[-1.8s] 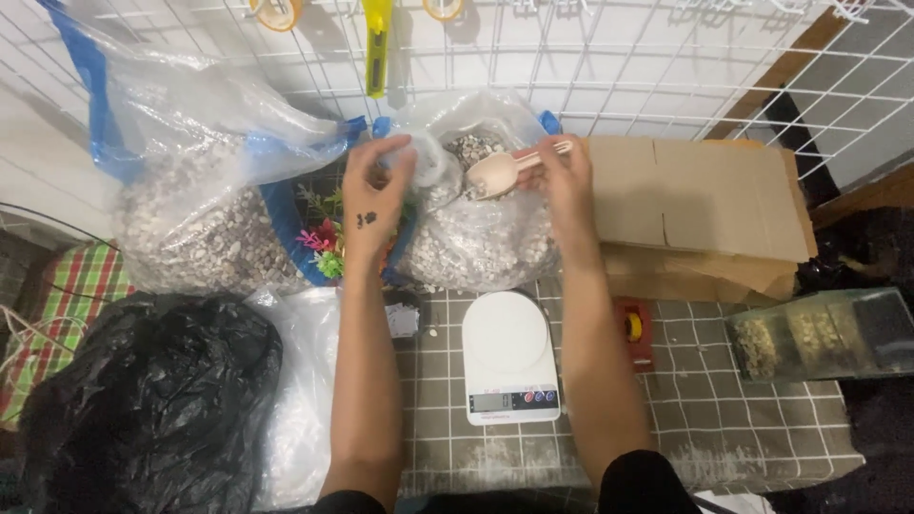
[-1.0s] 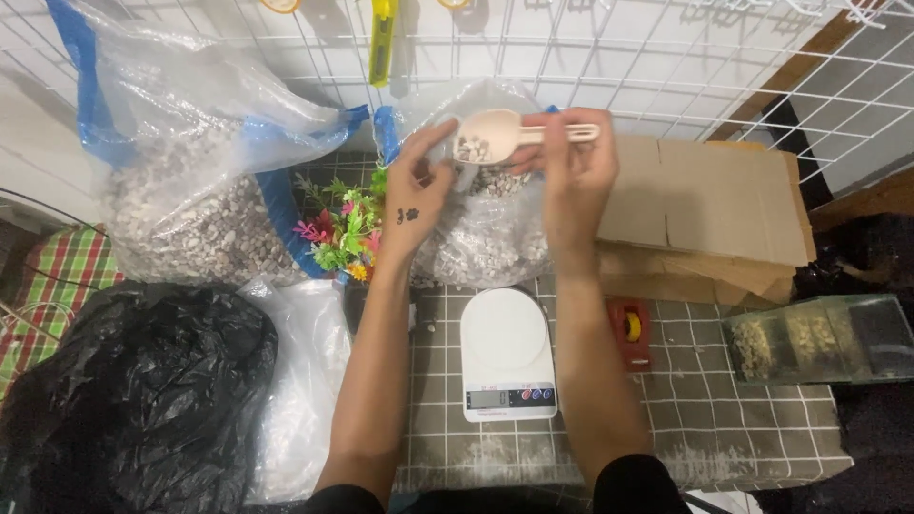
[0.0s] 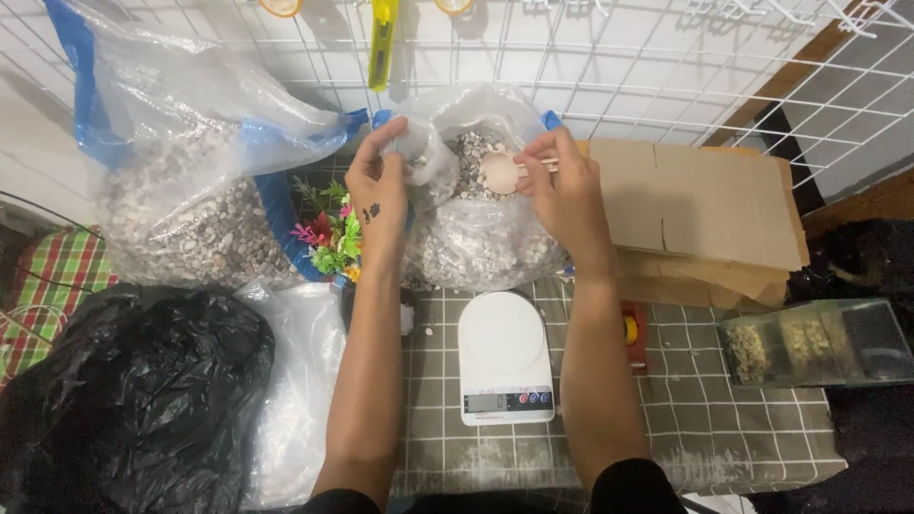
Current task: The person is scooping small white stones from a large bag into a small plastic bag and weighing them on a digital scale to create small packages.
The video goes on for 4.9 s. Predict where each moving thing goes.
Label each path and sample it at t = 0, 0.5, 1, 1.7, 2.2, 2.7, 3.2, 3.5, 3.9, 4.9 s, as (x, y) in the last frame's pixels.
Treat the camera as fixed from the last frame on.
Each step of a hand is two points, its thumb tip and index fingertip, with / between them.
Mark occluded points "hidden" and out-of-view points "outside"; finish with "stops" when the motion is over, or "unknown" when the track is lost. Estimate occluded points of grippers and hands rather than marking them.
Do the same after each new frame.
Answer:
pale pink plastic scoop: (511, 171) (502, 164) (542, 137) (514, 139) (494, 160) hidden hidden hidden (509, 232) (509, 232)
small clear plastic bag of stones: (427, 163) (430, 159) (439, 160) (437, 162) (441, 164) (469, 194) (550, 272) (509, 336) (518, 356) (513, 346)
left hand: (399, 166)/(407, 118) (404, 168)/(409, 118) (425, 162)/(430, 120) (436, 155)/(421, 114) (436, 158)/(439, 125) (462, 157)/(409, 85) (495, 224)/(528, 212) (538, 235)/(553, 219) (471, 307)/(480, 287) (480, 315)/(488, 301)
right hand: (529, 157)/(528, 156) (541, 149)/(535, 146) (599, 133)/(601, 123) (543, 134)/(534, 120) (512, 159)/(506, 157) (477, 178)/(494, 196) (565, 236)/(574, 252) (524, 318)/(544, 334) (573, 330)/(558, 321) (604, 305)/(579, 317)

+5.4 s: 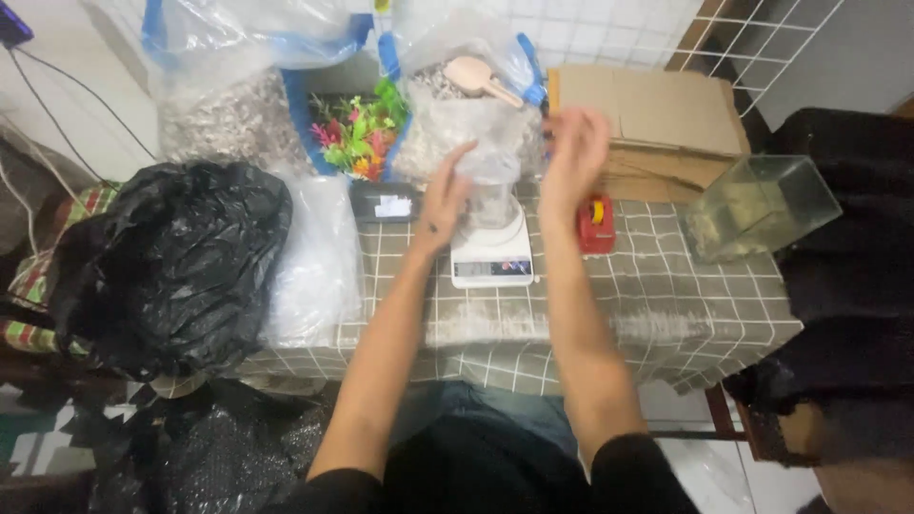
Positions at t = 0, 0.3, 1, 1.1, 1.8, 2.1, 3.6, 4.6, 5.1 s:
pale pink plastic scoop: (477, 79) (481, 74) (577, 143) (568, 157) (556, 180) (549, 177) (547, 191) (553, 181) (536, 184)
small clear plastic bag of stones: (490, 190) (497, 192) (489, 197) (488, 196) (498, 199) (501, 204) (508, 207) (494, 209) (485, 197)
left hand: (468, 171)/(474, 140) (502, 187)/(484, 139) (474, 172)/(467, 166) (475, 168)/(467, 154) (516, 153)/(512, 153) (524, 159)/(527, 157) (491, 215)/(504, 170) (497, 177)/(518, 178) (496, 144)/(497, 145)
right hand: (577, 113)/(573, 113) (511, 93)/(498, 74) (643, 121)/(637, 118) (630, 131)/(627, 123) (584, 160)/(598, 139) (578, 171)/(581, 154) (563, 181)/(563, 185) (579, 173)/(578, 180) (567, 187)/(562, 193)

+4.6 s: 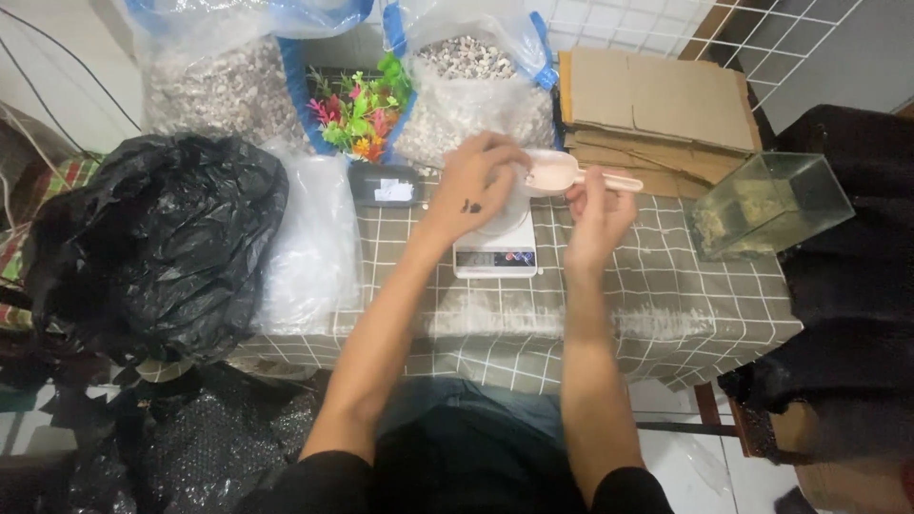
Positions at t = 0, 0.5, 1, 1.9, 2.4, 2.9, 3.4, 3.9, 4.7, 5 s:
pale pink plastic scoop: (566, 174) (547, 177) (518, 65) (531, 178) (550, 184) (542, 182) (544, 179) (556, 176) (527, 70) (572, 130)
small clear plastic bag of stones: (501, 200) (492, 186) (496, 176) (505, 184) (509, 192) (506, 193) (509, 186) (511, 188) (496, 181) (509, 180)
left hand: (507, 167)/(528, 169) (506, 132)/(506, 133) (485, 135)/(484, 142) (511, 154)/(516, 163) (499, 181)/(493, 171) (495, 166)/(495, 167) (481, 177)/(497, 168) (518, 163)/(529, 160) (458, 128)/(464, 137) (496, 152)/(490, 137)
right hand: (592, 166)/(590, 173) (578, 180)/(573, 186) (510, 74)/(513, 64) (544, 173)/(547, 175) (561, 173)/(557, 176) (563, 168)/(557, 174) (578, 175)/(563, 177) (590, 173)/(577, 173) (527, 91)/(526, 72) (602, 148)/(601, 135)

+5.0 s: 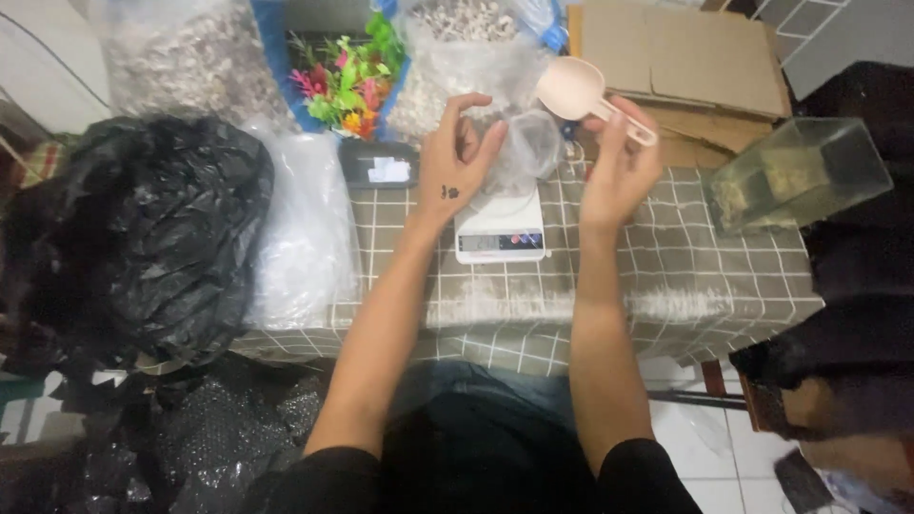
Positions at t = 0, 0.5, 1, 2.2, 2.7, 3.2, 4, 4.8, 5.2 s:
pale pink plastic scoop: (586, 97) (564, 150) (559, 156) (538, 160) (546, 151) (565, 150) (547, 152) (566, 147) (549, 150)
small clear plastic bag of stones: (514, 157) (512, 167) (513, 171) (509, 173) (507, 175) (520, 171) (506, 174) (521, 182) (514, 180)
left hand: (500, 125)/(492, 108) (514, 141)/(507, 128) (529, 143)/(502, 127) (497, 129)/(497, 138) (511, 127)/(513, 120) (492, 159)/(499, 147) (506, 148)/(499, 141) (527, 164)/(528, 162) (517, 139)/(510, 144)
right hand: (619, 118)/(618, 102) (613, 136)/(587, 138) (602, 148)/(575, 148) (576, 145)/(558, 154) (569, 136)/(557, 137) (586, 135)/(578, 138) (560, 131)/(546, 144) (599, 125)/(579, 143) (573, 128)/(556, 144)

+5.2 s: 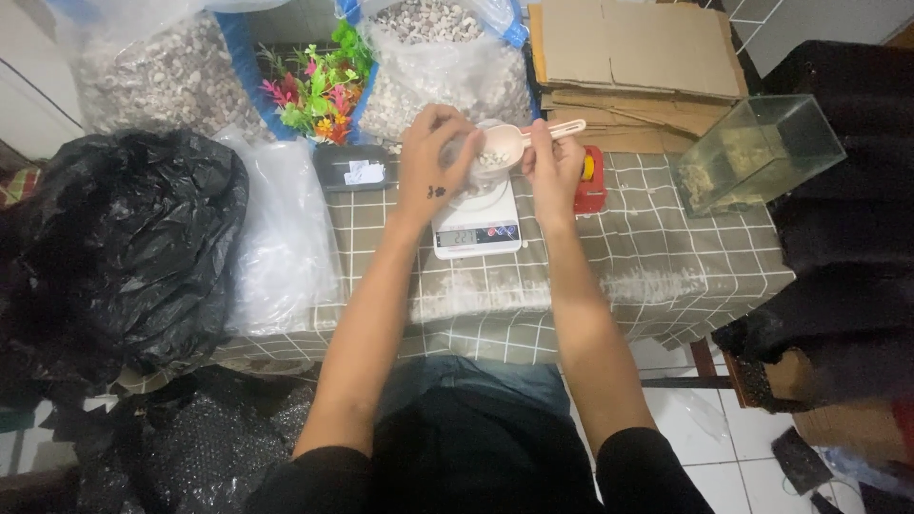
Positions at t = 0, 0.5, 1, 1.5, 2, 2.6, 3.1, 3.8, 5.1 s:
pale pink plastic scoop: (516, 141) (553, 120) (500, 40) (577, 106) (537, 131) (530, 136) (510, 139) (531, 128) (545, 68)
left hand: (481, 131)/(475, 137) (453, 125)/(450, 136) (434, 118)/(443, 116) (434, 124)/(443, 134) (472, 129)/(471, 142) (442, 185)/(459, 165) (465, 178)/(469, 164) (478, 163)/(491, 148) (388, 84)/(404, 73)
right hand: (536, 118)/(522, 136) (585, 110)/(572, 123) (500, 63)/(497, 37) (639, 100)/(606, 104) (579, 97)/(555, 115) (560, 99)/(535, 128) (536, 104)/(517, 128) (583, 96)/(559, 118) (599, 64)/(575, 67)

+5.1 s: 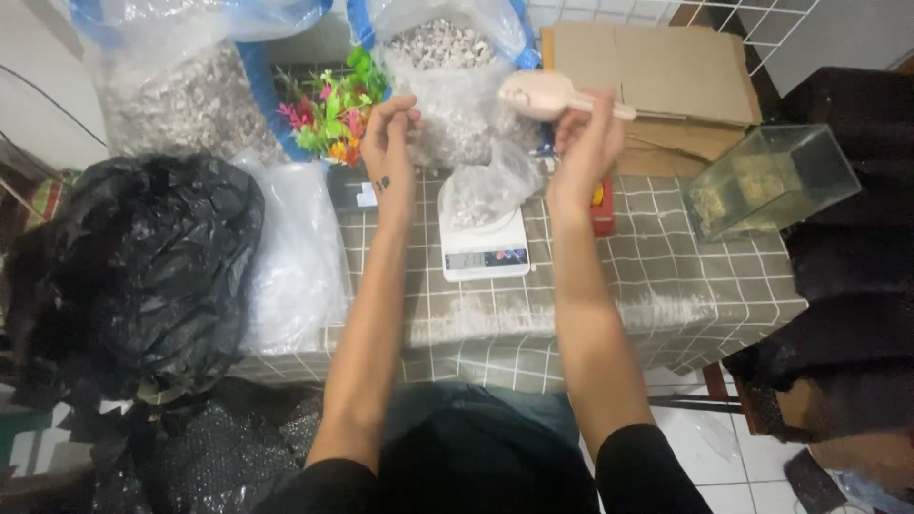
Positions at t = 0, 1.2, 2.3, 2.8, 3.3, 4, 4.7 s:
pale pink plastic scoop: (554, 97) (541, 152) (519, 164) (547, 151) (538, 152) (527, 71) (544, 149)
small clear plastic bag of stones: (488, 190) (509, 179) (497, 180) (509, 173) (479, 188) (485, 177) (489, 190)
left hand: (398, 114)/(414, 103) (504, 139)/(498, 143) (475, 195)/(475, 177) (510, 151)/(530, 129) (459, 180)/(455, 170) (434, 98)/(417, 63) (504, 149)/(492, 155)
right hand: (607, 94)/(584, 96) (565, 122)/(549, 142) (547, 135)/(524, 152) (581, 126)/(555, 141) (584, 135)/(558, 149) (538, 86)/(537, 65) (596, 113)/(559, 132)

